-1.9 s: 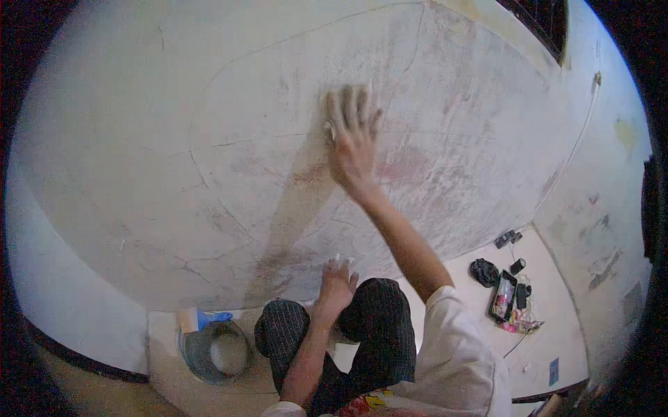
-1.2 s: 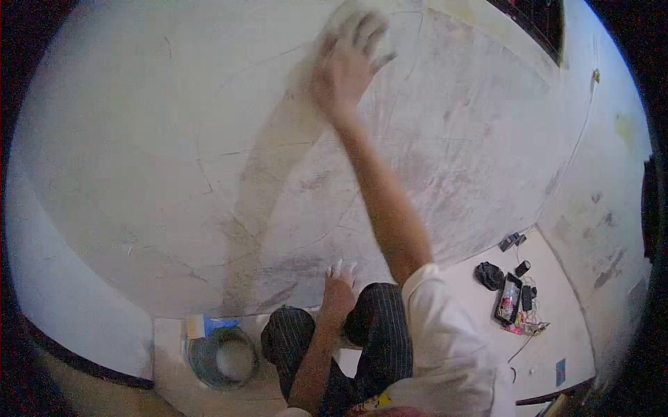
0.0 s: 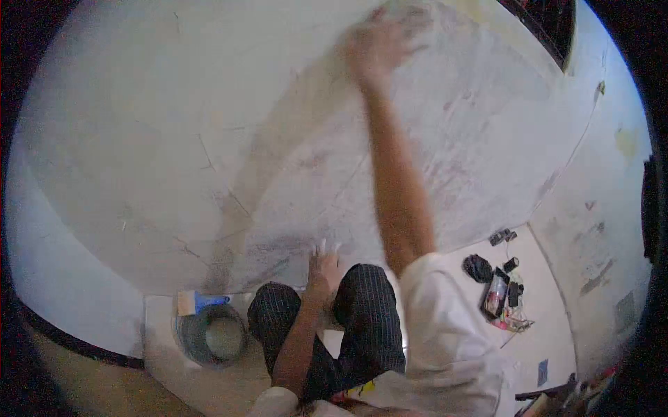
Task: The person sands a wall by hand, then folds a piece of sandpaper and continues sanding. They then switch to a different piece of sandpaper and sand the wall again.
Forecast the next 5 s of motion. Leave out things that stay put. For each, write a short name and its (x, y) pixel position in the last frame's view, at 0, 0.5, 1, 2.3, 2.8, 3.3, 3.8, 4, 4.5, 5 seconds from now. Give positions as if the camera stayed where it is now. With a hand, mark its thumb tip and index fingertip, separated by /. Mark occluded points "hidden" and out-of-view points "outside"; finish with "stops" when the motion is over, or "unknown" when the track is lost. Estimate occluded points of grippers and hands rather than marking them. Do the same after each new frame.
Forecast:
folded piece of sandpaper: (407, 21) (260, 224) (325, 215) (300, 242) stops
left hand: (344, 255)/(335, 240) (339, 271)/(338, 254) (295, 220)/(320, 224) (293, 246)/(296, 240) (294, 243)/(300, 237) (291, 244)/(297, 239) (293, 249)/(294, 241) (288, 245)/(295, 240) stops
right hand: (360, 29)/(388, 10) (266, 225)/(265, 218) (334, 238)/(327, 218) (391, 206)/(389, 203) (411, 200)/(406, 195) (410, 202)/(406, 194) (411, 202)/(408, 198) (417, 198)/(411, 197) (416, 200)/(410, 203) (412, 198)/(407, 202)

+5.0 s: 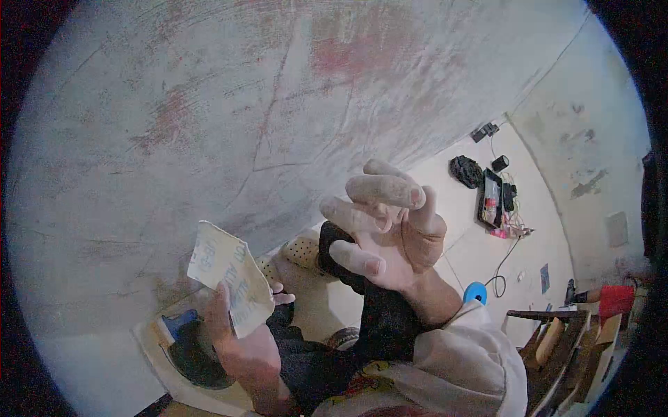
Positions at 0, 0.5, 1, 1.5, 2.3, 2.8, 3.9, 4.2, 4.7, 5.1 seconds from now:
folded piece of sandpaper: (232, 276) (231, 277) (230, 276) (230, 276) (230, 275) (275, 270) (255, 272) (262, 273) (286, 261) (267, 248)
left hand: (216, 298)/(220, 269) (215, 301)/(221, 271) (213, 294)/(226, 267) (228, 297)/(219, 272) (211, 297)/(218, 271) (261, 277)/(262, 264) (262, 287)/(230, 244) (259, 280)/(225, 239) (250, 265)/(239, 230) (239, 263)/(235, 242)
right hand: (433, 183)/(419, 192) (436, 183)/(422, 192) (412, 175)/(383, 155) (410, 176)/(394, 170) (372, 186)/(347, 178) (272, 279)/(266, 254) (290, 300)/(250, 270) (301, 293)/(270, 271) (303, 274)/(272, 237) (308, 256)/(276, 219)

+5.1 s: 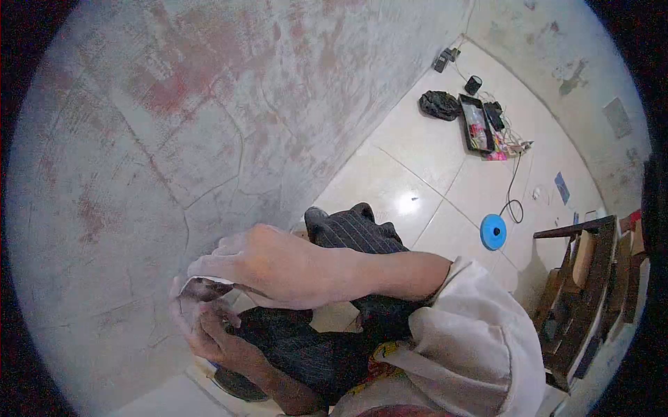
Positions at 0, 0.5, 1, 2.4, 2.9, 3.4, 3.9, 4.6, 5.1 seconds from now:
folded piece of sandpaper: (212, 287) (211, 284) (212, 292) (204, 306) (193, 318) hidden hidden (58, 332) (50, 328)
left hand: (197, 305)/(196, 286) (193, 297)/(192, 295) (199, 298)/(197, 296) (184, 318)/(183, 313) (185, 332)/(190, 315) unknown
right hand: (242, 284)/(199, 265) (232, 281)/(200, 264) (217, 296)/(196, 278) (218, 315)/(204, 288) (204, 325)/(201, 295) (217, 330)/(215, 300) (225, 331)/(216, 303) (229, 343)/(210, 318) (263, 331)/(231, 305)

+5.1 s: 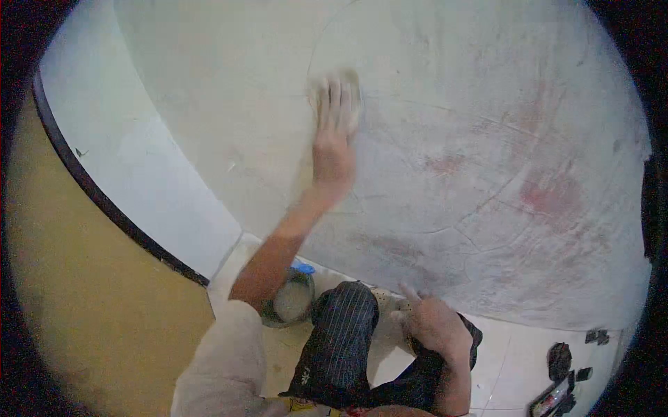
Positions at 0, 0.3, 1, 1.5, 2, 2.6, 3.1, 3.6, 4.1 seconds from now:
folded piece of sandpaper: (336, 99) (325, 17) (323, 53) (314, 40) (316, 8) (326, 55) (321, 40) (320, 32) (326, 21)
left hand: (343, 119)/(354, 84) (337, 50)/(329, 7) (335, 87)/(330, 38) (330, 69)/(322, 25) (335, 23)/outside (342, 84)/(329, 44) (332, 81)/(333, 39) (340, 38)/(329, 3) (328, 40)/outside

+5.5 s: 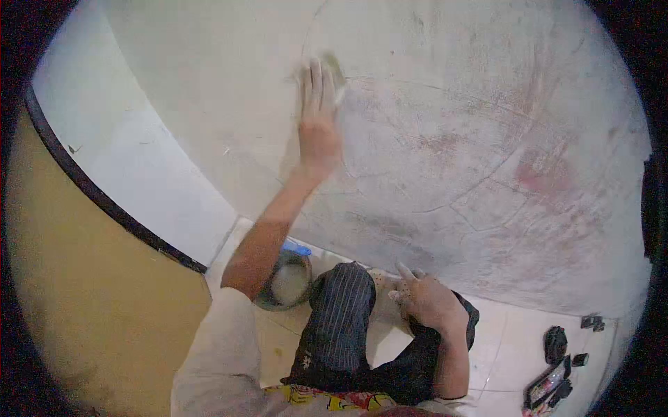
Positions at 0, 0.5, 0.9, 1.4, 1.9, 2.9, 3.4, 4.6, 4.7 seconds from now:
folded piece of sandpaper: (319, 80) (325, 64) (329, 97) (326, 90) (327, 80) (315, 42) (316, 30) (328, 89) (335, 108)
left hand: (325, 101)/(328, 63) (333, 88)/(333, 48) (339, 111)/(344, 76) (333, 111)/(335, 71) (337, 97)/(335, 56) (327, 72)/(321, 29) (323, 48)/(313, 11) (335, 111)/(331, 70) (337, 132)/(335, 93)
right hand: (394, 294)/(405, 261) (393, 289)/(401, 259) (392, 290)/(398, 273) (390, 293)/(396, 264) (393, 294)/(397, 280) (389, 291)/(398, 257) (385, 291)/(393, 262) (393, 296)/(399, 259) (395, 298)/(400, 263)

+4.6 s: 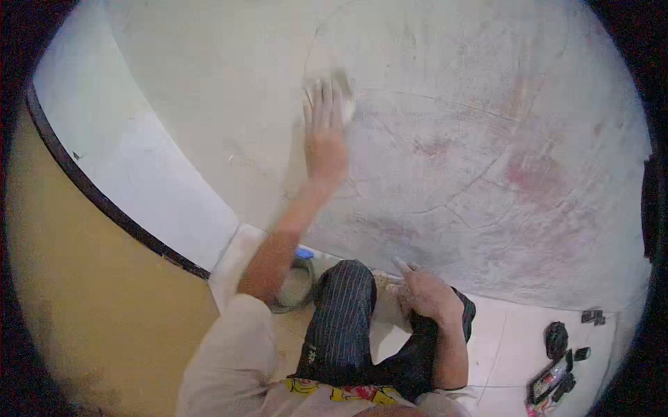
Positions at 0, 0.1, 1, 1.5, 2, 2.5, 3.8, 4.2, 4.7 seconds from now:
folded piece of sandpaper: (329, 99) (335, 116) (322, 66) (318, 52) (313, 48) (312, 42) (408, 227) (434, 223) (393, 26)
left hand: (336, 119)/(331, 81) (337, 138)/(334, 102) (334, 88)/(327, 52) (331, 73)/(321, 35) (327, 50)/(311, 14) (333, 36)/outside (393, 207)/(396, 215) (429, 219)/(436, 219) (428, 233)/(437, 238)
right hand: (393, 289)/(398, 255) (395, 291)/(398, 259) (393, 293)/(400, 287) (391, 290)/(395, 268) (391, 286)/(400, 258) (388, 292)/(390, 260) (408, 261)/(421, 225) (427, 215)/(429, 210) (390, 59)/(371, 16)

